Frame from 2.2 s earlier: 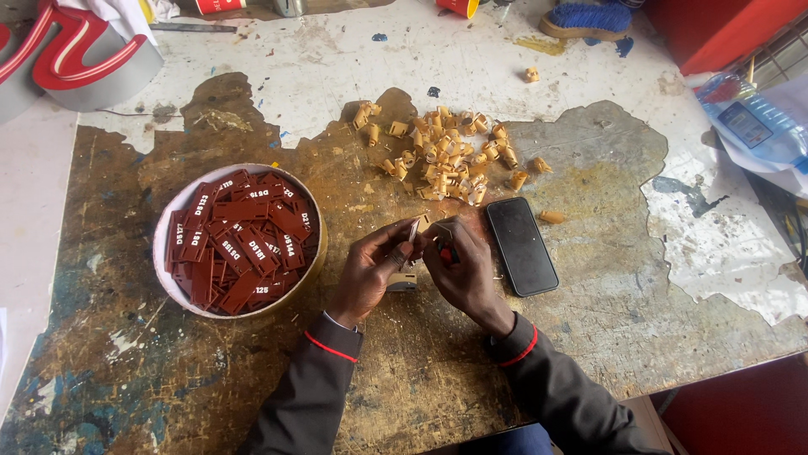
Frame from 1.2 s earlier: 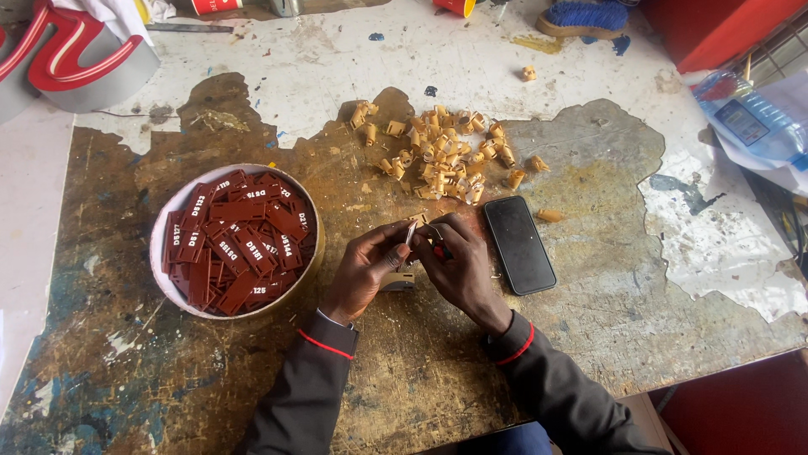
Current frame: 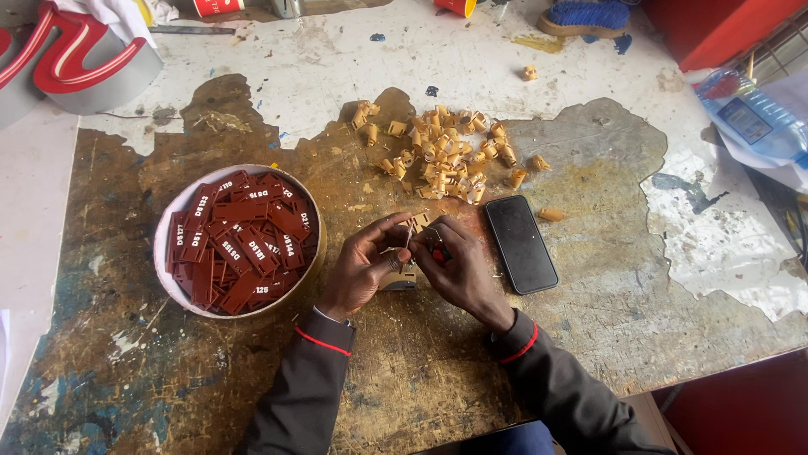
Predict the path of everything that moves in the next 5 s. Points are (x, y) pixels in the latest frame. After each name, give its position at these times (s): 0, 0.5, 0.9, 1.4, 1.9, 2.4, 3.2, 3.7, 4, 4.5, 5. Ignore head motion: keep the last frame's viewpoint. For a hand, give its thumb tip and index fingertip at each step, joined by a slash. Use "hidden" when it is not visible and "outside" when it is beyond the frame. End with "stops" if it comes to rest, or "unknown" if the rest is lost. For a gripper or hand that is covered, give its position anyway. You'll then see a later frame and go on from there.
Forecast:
maroon plastic number tag: (407, 244) (395, 233) (384, 234) (388, 238) (397, 242) (396, 242) (402, 246) (404, 248) (406, 250) (387, 232) (407, 243)
green and red utility knife: (438, 253) (437, 258) (445, 244) (440, 252) (435, 260) (429, 269) (436, 265) (444, 259) (457, 250) (464, 245) (450, 249)
tan backing paper strip: hidden hidden hidden hidden hidden hidden hidden (413, 248) (427, 231) (450, 216) (413, 238)
left hand: (408, 253)/(407, 216) (395, 239)/(394, 207) (378, 230)/(385, 208) (382, 230)/(390, 215) (391, 235)/(401, 221) (391, 233)/(405, 220) (397, 238)/(410, 223) (400, 243)/(412, 226) (398, 242)/(411, 225) (378, 228)/(392, 209) (401, 242)/(402, 215)
right hand: (410, 245)/(415, 243) (409, 251)/(412, 250) (418, 241)/(420, 232) (410, 261)/(395, 256) (409, 261)/(397, 261) (403, 256)/(396, 254) (407, 253)/(404, 251) (417, 247)/(415, 247) (438, 225)/(439, 228) (451, 217)/(453, 217) (415, 234)/(417, 229)

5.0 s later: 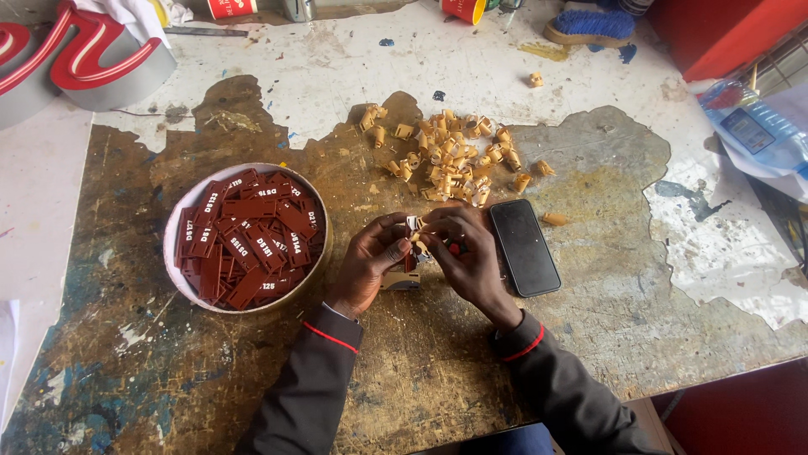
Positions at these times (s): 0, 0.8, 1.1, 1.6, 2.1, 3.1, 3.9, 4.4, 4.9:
maroon plastic number tag: (412, 243) (406, 240) (409, 240) (409, 241) (408, 240) (407, 243) (387, 226) stops
green and red utility knife: (454, 249) (446, 249) (446, 251) (444, 248) (446, 250) (444, 248) (492, 225) (500, 224) (447, 243)
left hand: (406, 241)/(407, 215) (407, 241)/(405, 214) (413, 244)/(410, 214) (409, 243)/(407, 216) (408, 241)/(407, 215) (407, 237)/(409, 219) (378, 224)/(384, 206) (381, 224)/(389, 207) (375, 216)/(389, 209)
right hand: (420, 234)/(423, 228) (420, 239)/(417, 224) (420, 237)/(417, 224) (423, 237)/(423, 237) (422, 239)/(422, 236) (421, 238)/(422, 235) (477, 195)/(491, 173) (484, 198)/(494, 170) (436, 222)/(429, 209)

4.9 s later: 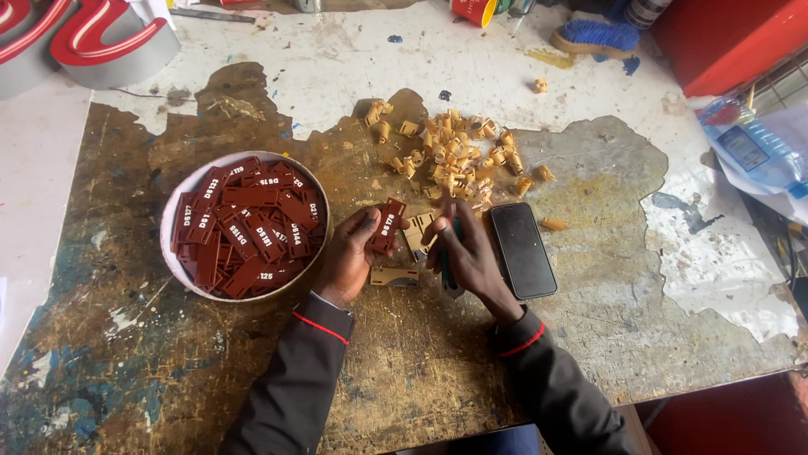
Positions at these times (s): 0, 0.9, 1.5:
green and red utility knife: (449, 244) (426, 250) (423, 254)
left hand: (379, 212)/(392, 207) (400, 229)/(402, 210) (397, 231)/(401, 219)
right hand: (440, 222)/(433, 209) (413, 244)/(416, 264) (410, 250)/(415, 261)

